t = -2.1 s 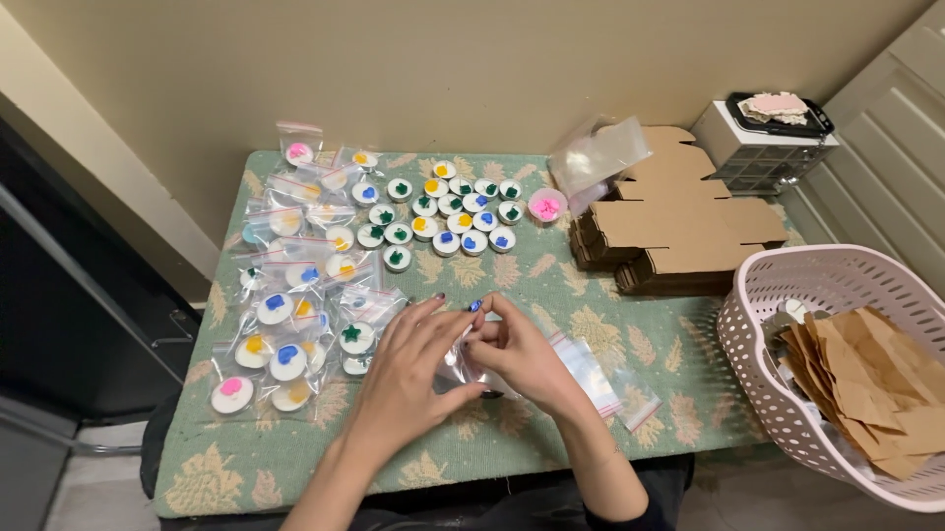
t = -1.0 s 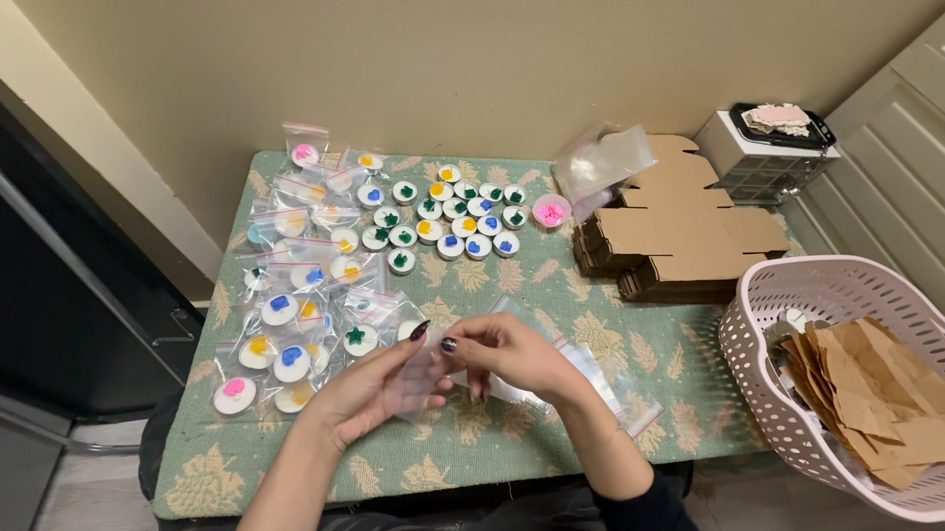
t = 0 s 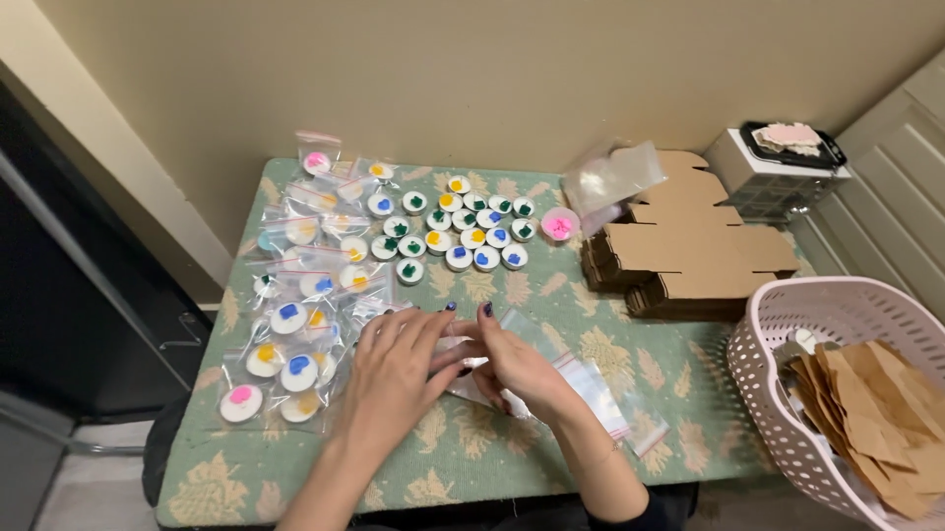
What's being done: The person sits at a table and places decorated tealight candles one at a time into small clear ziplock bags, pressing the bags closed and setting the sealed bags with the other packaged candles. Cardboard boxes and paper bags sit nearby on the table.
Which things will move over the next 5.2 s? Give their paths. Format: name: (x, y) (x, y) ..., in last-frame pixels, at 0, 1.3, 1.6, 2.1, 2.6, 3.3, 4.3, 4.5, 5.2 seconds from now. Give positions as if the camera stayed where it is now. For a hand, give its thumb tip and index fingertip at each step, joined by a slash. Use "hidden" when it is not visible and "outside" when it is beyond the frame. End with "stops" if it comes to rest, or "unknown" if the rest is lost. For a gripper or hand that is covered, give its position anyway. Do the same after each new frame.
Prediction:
small clear ziplock bag: (450, 358) (445, 346) (458, 358) (473, 369) (480, 373) (473, 376) (479, 362) (480, 353) (477, 340)
tealight with blue decoration: (514, 257) (488, 337) (477, 355) (487, 366) (492, 369) (476, 376) (478, 370) (483, 360) (479, 343)
left hand: (457, 375)/(443, 314) (466, 364)/(447, 321) (472, 385)/(456, 330) (489, 399)/(468, 343) (501, 402)/(477, 345) (492, 400)/(475, 354) (470, 363)/(476, 349) (473, 377)/(474, 344) (444, 353)/(451, 342)
right hand: (481, 311)/(442, 339) (494, 359)/(484, 319) (488, 380)/(478, 335) (509, 362)/(494, 347) (514, 364)/(506, 356) (499, 378)/(494, 369) (501, 335)/(494, 338) (505, 325)/(497, 327) (511, 331)/(503, 331)

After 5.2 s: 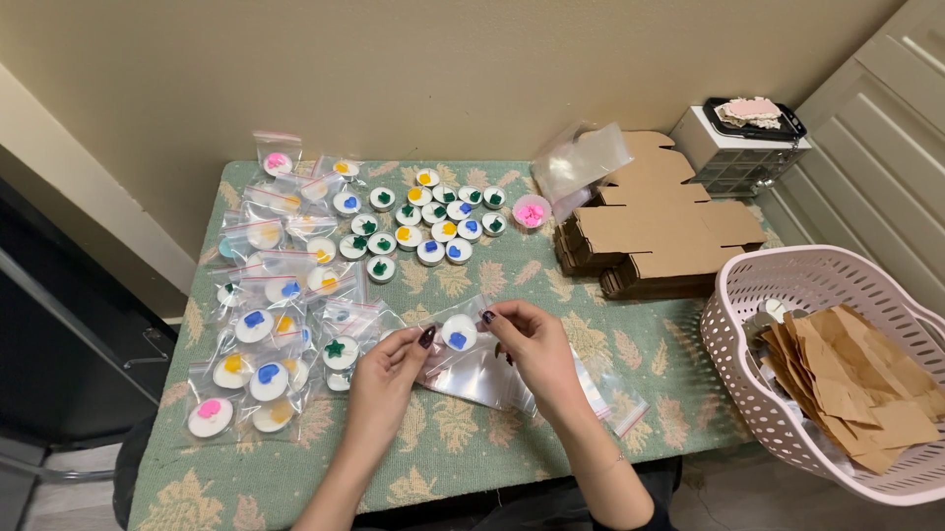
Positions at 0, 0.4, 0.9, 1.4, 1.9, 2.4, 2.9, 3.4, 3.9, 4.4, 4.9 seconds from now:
small clear ziplock bag: (458, 330) (455, 335) (455, 337) (450, 340) (451, 339) (449, 343) (450, 351) (447, 358) (434, 364) (397, 338) (320, 289)
tealight with blue decoration: (459, 333) (455, 338) (454, 341) (450, 343) (444, 347) (443, 350) (446, 364) (446, 372) (432, 376) (397, 352) (321, 295)
left hand: (425, 345)/(432, 334) (427, 352)/(404, 314) (418, 351)/(425, 327) (456, 378)/(435, 308) (453, 370)/(441, 327) (459, 376)/(443, 318) (446, 353)/(441, 324) (432, 340)/(445, 333) (428, 336)/(438, 335) (364, 313)/(375, 304) (275, 291)/(260, 267)
right hand: (491, 320)/(483, 320) (487, 322)/(481, 324) (489, 324)/(482, 324) (490, 329)/(481, 325) (485, 328)/(476, 329) (487, 328)/(476, 328) (486, 325)/(473, 324) (471, 331)/(464, 331) (455, 337)/(448, 337) (462, 314)/(440, 312) (484, 309)/(472, 301)

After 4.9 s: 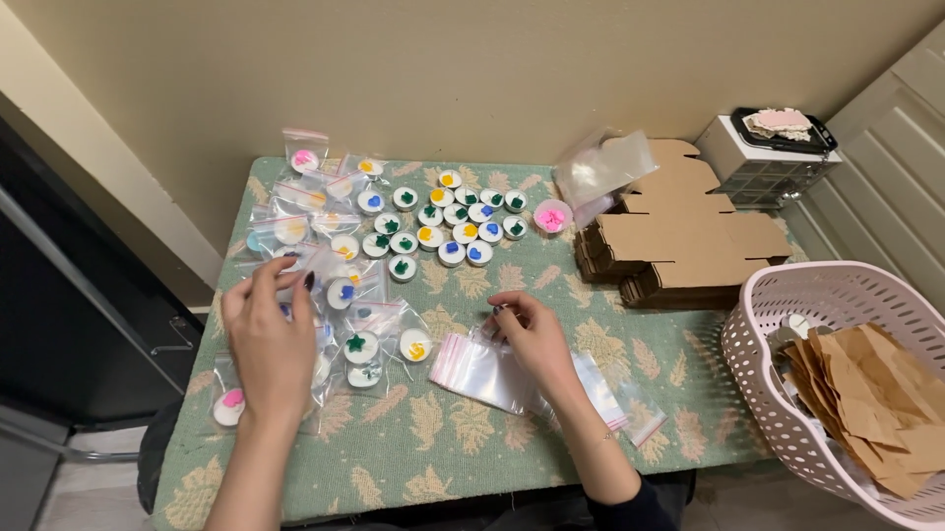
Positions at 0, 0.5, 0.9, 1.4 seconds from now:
white tealight candle: (478, 252) (478, 252) (487, 257) (473, 284)
blue wax heart: (474, 255) (474, 255) (484, 260) (473, 287)
left hand: (301, 286)/(287, 263) (333, 302)/(285, 266) (418, 334)/(393, 295) (65, 471)/(3, 457)
right hand: (502, 312)/(490, 304) (484, 286)/(502, 262) (479, 271)/(502, 250) (458, 306)/(476, 269)

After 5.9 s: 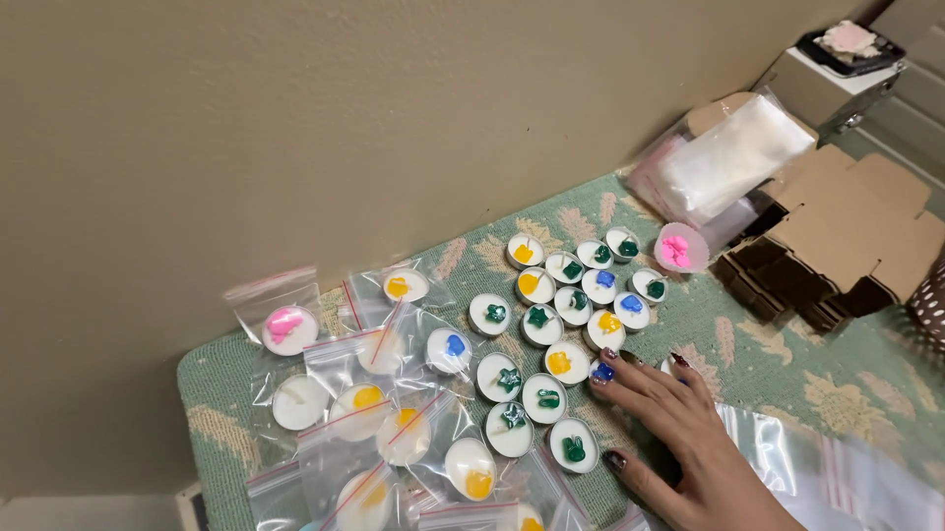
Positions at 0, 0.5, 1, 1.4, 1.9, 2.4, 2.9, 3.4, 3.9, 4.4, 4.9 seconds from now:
white tealight candle: hidden hidden hidden hidden (618, 383) (618, 383) (618, 383) (618, 383) (618, 383) (633, 417) (665, 434)
blue wax heart: hidden hidden hidden hidden (624, 390) (624, 390) (624, 390) (624, 390) (624, 390) (642, 424) (675, 439)
blue wax square: (602, 373) (602, 373) (602, 373) (602, 373) (602, 373) (602, 373) (613, 402) (595, 397) (609, 400) stops
right hand: (618, 457)/(603, 386) (634, 426)/(630, 356) (745, 467)/(731, 395) (733, 468)/(703, 408) (800, 410)/(784, 397) (703, 460)/(698, 423) (665, 419)/(663, 404) (630, 426)/(626, 394) (699, 370)/(678, 328) (688, 441)/(651, 382) (627, 375)/(612, 313)

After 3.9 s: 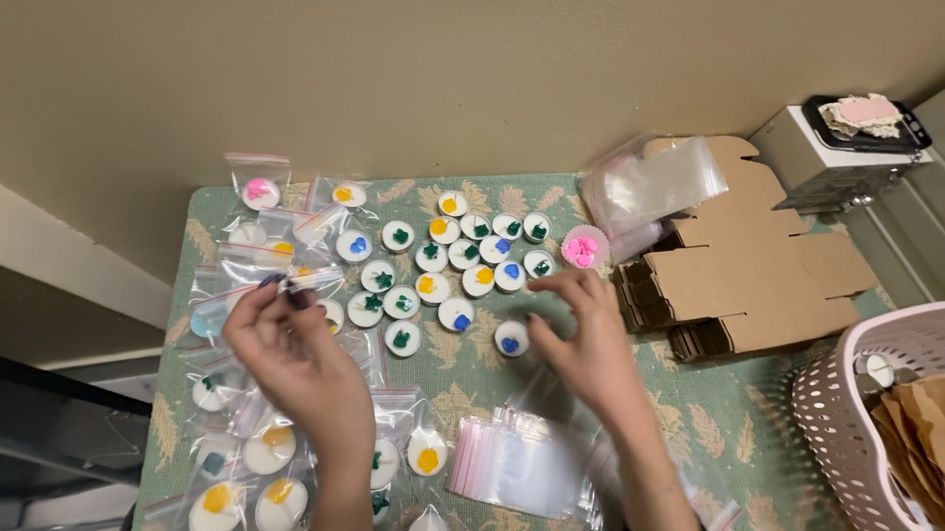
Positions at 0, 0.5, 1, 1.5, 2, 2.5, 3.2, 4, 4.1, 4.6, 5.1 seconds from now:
white tealight candle: (511, 339) (491, 353) stops
blue wax heart: (509, 345) (493, 359) (490, 363) (490, 363) (490, 363) (490, 363) (483, 370) (552, 355) stops
tealight with yellow decoration: (431, 288) (431, 288) (431, 288) (431, 288) (454, 291) (537, 349) stops
left hand: (304, 304)/(275, 298) (364, 305)/(275, 269) (366, 304)/(279, 269) (364, 306)/(279, 269) (365, 308)/(288, 269) (472, 339)/(466, 269) (454, 328)/(430, 270) (532, 384)/(518, 302) (533, 384)/(518, 304) (528, 377)/(511, 294) (529, 378)/(509, 291)
right hand: (532, 323)/(535, 289) (500, 370)/(503, 324) (485, 311)/(495, 261) (446, 312)/(466, 271) (451, 314)/(473, 273) (536, 378)/(552, 327) (493, 382)/(494, 361) (560, 358)/(557, 348) (554, 356)/(550, 345) (554, 353)/(557, 338) (577, 355)/(571, 348)

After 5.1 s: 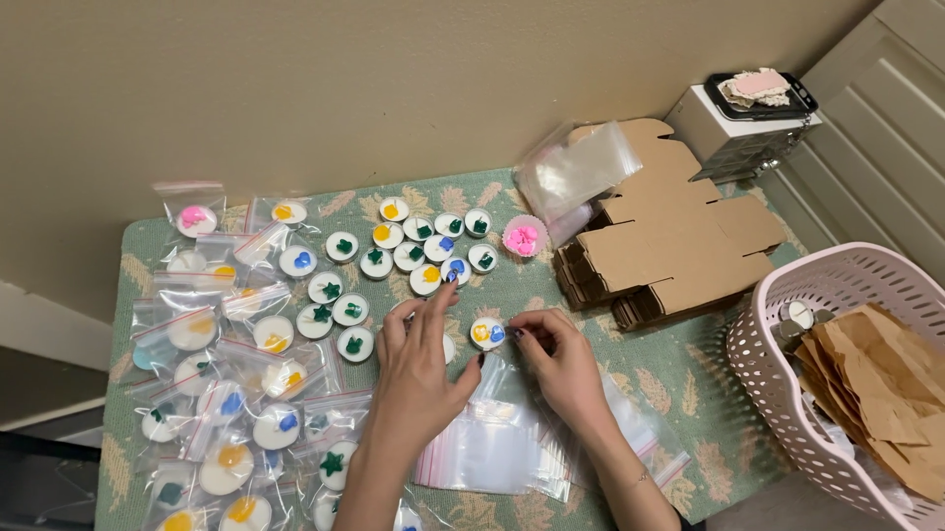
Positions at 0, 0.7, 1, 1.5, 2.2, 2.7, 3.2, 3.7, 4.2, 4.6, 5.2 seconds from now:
bagged tealight with blue square: (408, 522) (408, 522) (408, 522) (408, 522) (408, 522) outside outside (192, 498) (192, 524) stops
blue wax heart: (496, 335) (500, 335) (499, 336) (501, 340) (524, 382) (508, 380) (518, 377) (524, 378) (545, 385) stops
tealight with yellow decoration: (487, 333) (491, 335) (491, 334) (492, 338) (514, 381) (498, 379) (508, 375) (514, 375) (535, 383) stops
left hand: (476, 363)/(445, 283) (482, 366)/(468, 285) (480, 365)/(465, 288) (414, 326)/(364, 270) (400, 492)/(360, 412) outside outside/(265, 511) outside/(235, 527) outside/(474, 466) (497, 527)/(470, 450) (455, 486)/(452, 465)
right hand: (520, 336)/(516, 330) (514, 344)/(514, 334) (512, 347)/(512, 336) (493, 362)/(501, 321) (512, 401)/(522, 359) (501, 397)/(511, 354) (507, 392)/(516, 355) (510, 392)/(526, 354) (537, 387)/(548, 352) (518, 499)/(526, 462) (513, 473)/(506, 461)

